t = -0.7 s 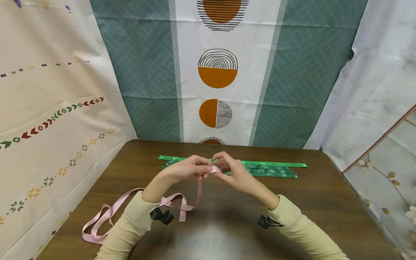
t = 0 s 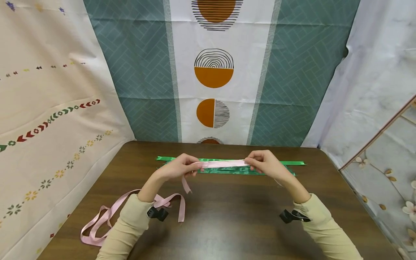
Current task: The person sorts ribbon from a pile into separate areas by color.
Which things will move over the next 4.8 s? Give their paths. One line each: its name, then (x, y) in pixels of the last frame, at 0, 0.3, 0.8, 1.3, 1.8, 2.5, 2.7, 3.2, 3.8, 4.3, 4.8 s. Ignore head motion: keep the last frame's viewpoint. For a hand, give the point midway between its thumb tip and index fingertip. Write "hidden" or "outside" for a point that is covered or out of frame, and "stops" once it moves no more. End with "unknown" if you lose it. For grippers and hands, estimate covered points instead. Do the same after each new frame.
short pink ribbon: (228, 163) (228, 168) (229, 183) (230, 185) stops
left hand: (199, 170) (188, 173) (180, 185) (178, 184) (176, 186) (176, 180) (189, 176) (192, 180) (180, 180) (166, 204) (170, 199)
right hand: (244, 163) (260, 169) (271, 184) (278, 188) (279, 190) unknown

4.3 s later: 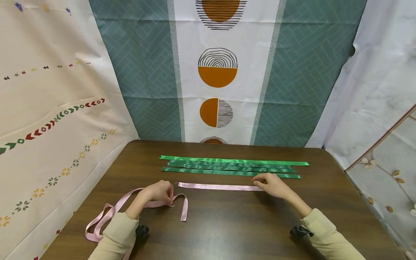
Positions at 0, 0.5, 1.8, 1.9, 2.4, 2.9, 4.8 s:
long pink ribbon: (90, 235) (90, 236) (173, 206) (171, 195) (186, 167) (221, 170) (243, 195)
left hand: (169, 203) (173, 198) (197, 184) (186, 182) (133, 174) (91, 180) (139, 189)
right hand: (252, 183) (238, 191) (246, 172) (256, 168) (300, 156) (324, 161) (343, 199)

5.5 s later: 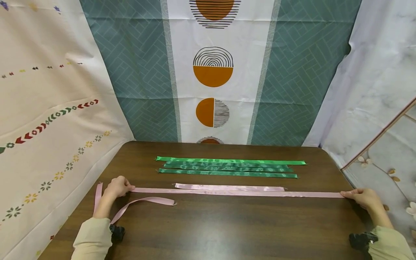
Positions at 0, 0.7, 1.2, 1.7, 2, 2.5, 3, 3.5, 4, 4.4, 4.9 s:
medium pink ribbon: (115, 218) (115, 218) (115, 218) (111, 230) (118, 229) (149, 222) (192, 202) (215, 194) (225, 180) (228, 182) (230, 203)
left hand: (128, 191) (126, 190) (126, 198) (125, 216) (134, 213) (173, 207) (204, 195) (213, 192) (193, 191) (172, 194) (167, 202)
right hand: (343, 196) (351, 197) (354, 190) unknown

